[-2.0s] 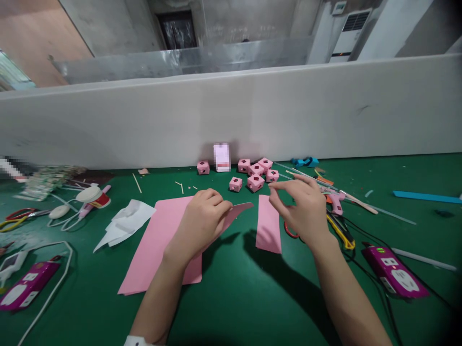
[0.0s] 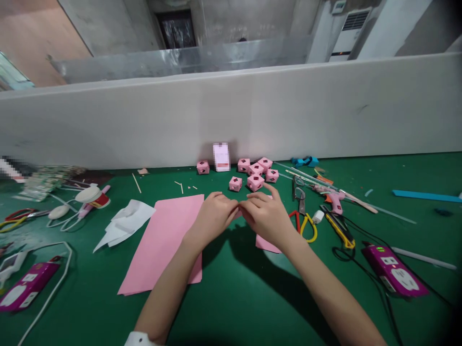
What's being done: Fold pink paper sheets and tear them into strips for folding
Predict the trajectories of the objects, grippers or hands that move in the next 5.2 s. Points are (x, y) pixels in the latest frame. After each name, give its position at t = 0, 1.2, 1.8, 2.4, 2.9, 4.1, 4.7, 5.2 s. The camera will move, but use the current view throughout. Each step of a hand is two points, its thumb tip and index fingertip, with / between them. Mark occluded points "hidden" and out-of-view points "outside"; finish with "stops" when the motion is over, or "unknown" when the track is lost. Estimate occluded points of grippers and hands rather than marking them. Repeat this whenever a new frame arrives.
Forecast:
folded pink paper sheet: (239, 210) (241, 207) (246, 197) (239, 210) (238, 209) (241, 212) (245, 200) (231, 214)
left hand: (239, 207)/(235, 215) (237, 207)/(241, 208) (212, 195)/(213, 197) (236, 208)/(239, 206) (233, 208)/(236, 210) (234, 208)/(235, 213) (205, 191)/(207, 196) (225, 212)/(236, 200)
right hand: (246, 205)/(243, 208) (246, 205)/(246, 210) (271, 192)/(266, 197) (243, 208)/(241, 211) (243, 208)/(243, 210) (249, 209)/(244, 213) (265, 195)/(261, 201) (241, 214)/(239, 206)

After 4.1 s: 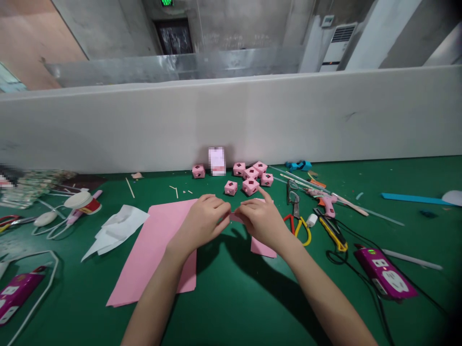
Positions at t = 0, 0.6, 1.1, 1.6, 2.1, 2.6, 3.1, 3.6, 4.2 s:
folded pink paper sheet: (235, 216) (239, 205) (225, 219) (226, 238) (223, 238) (225, 238) (224, 232) (213, 229) (228, 231)
left hand: (227, 213)/(228, 217) (199, 196)/(201, 200) (219, 218)/(230, 205) (226, 230)/(222, 216) (224, 229)/(221, 214) (217, 229)/(220, 218) (221, 246)/(222, 240) (224, 243)/(225, 240) (223, 246)/(218, 230)
right hand: (243, 213)/(238, 217) (259, 199)/(254, 205) (235, 218)/(233, 211) (222, 248)/(220, 243) (224, 246)/(226, 247) (230, 237)/(233, 241) (247, 225)/(243, 221) (227, 246)/(229, 225) (247, 230)/(240, 230)

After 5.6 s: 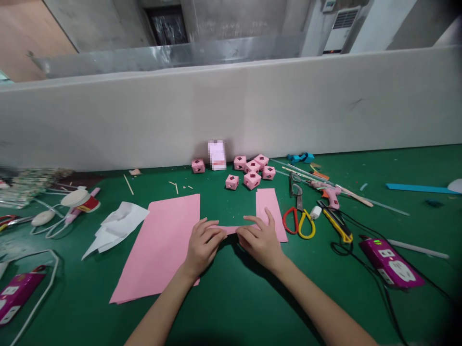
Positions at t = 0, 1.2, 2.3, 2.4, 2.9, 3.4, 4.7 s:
folded pink paper sheet: (229, 231) (234, 220) (232, 222) (228, 226) (232, 231) (230, 227) (233, 228)
pink paper strip: (270, 210) (270, 210) (270, 210) (270, 210) (270, 210) (266, 208) (257, 212)
left hand: (221, 236)/(227, 235) (214, 228)/(218, 226) (215, 230)/(220, 229) (218, 233)/(223, 231) (227, 241)/(234, 238) (215, 233)/(219, 235) (227, 235)/(232, 233)
right hand: (240, 232)/(238, 234) (254, 222)/(252, 222) (250, 225)/(248, 217) (243, 230)/(239, 226) (239, 238)/(234, 238) (251, 228)/(244, 231) (239, 232)/(235, 231)

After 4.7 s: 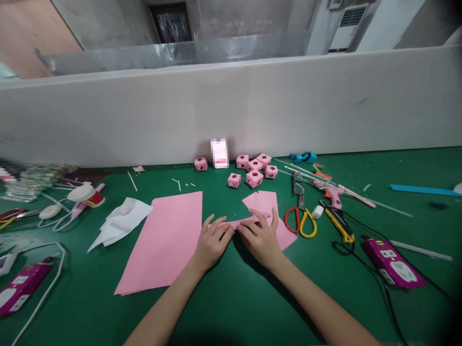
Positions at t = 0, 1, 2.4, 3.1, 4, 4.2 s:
folded pink paper sheet: (235, 225) (237, 221) (233, 226) (232, 220) (230, 213) (225, 229)
left hand: (229, 232)/(234, 230) (219, 228)/(223, 228) (223, 233)/(230, 230) (217, 226)/(221, 227) (221, 225)/(219, 215) (223, 224)/(225, 222)
right hand: (241, 229)/(237, 228) (253, 219)/(254, 212) (242, 230)/(237, 229) (253, 222)/(246, 222) (252, 219)/(250, 219) (239, 230)/(238, 232)

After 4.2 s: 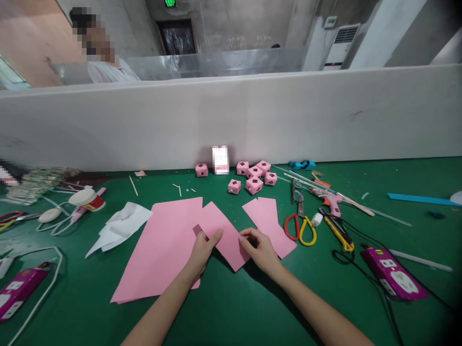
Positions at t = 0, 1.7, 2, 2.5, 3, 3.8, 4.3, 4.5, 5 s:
folded pink paper sheet: (224, 235) (236, 263) (236, 262) (237, 252) (229, 241) (234, 219) (236, 224) (233, 223) (237, 234)
left hand: (223, 230)/(225, 228) (228, 243)/(232, 223) (230, 239)/(221, 213) (221, 233)/(223, 230) (209, 221)/(223, 221) (218, 232)/(216, 228) (214, 229)/(204, 214) (219, 241)/(217, 228) (228, 247)/(238, 241)
right hand: (239, 237)/(238, 238) (225, 266)/(239, 222) (231, 256)/(240, 218) (247, 238)/(240, 223) (237, 243)/(241, 221) (250, 232)/(250, 217) (258, 233)/(246, 224) (257, 233)/(242, 222) (240, 244)/(233, 240)

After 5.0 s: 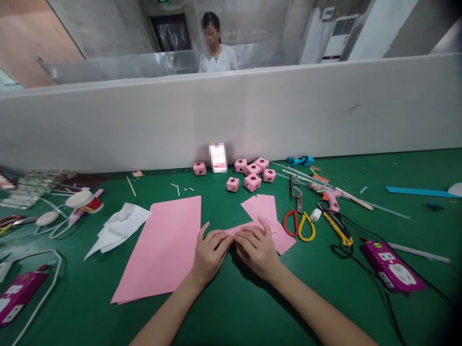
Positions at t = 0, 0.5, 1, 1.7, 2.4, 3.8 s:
left hand: (226, 244)/(236, 239) (223, 241)/(232, 237) (220, 237)/(226, 235) (215, 231)/(219, 231) (225, 239)/(232, 234) (223, 236)/(227, 235)
right hand: (239, 241)/(231, 238) (248, 229)/(244, 231) (265, 213)/(262, 216) (274, 208)/(274, 209) (239, 237)/(235, 236) (243, 232)/(239, 232)

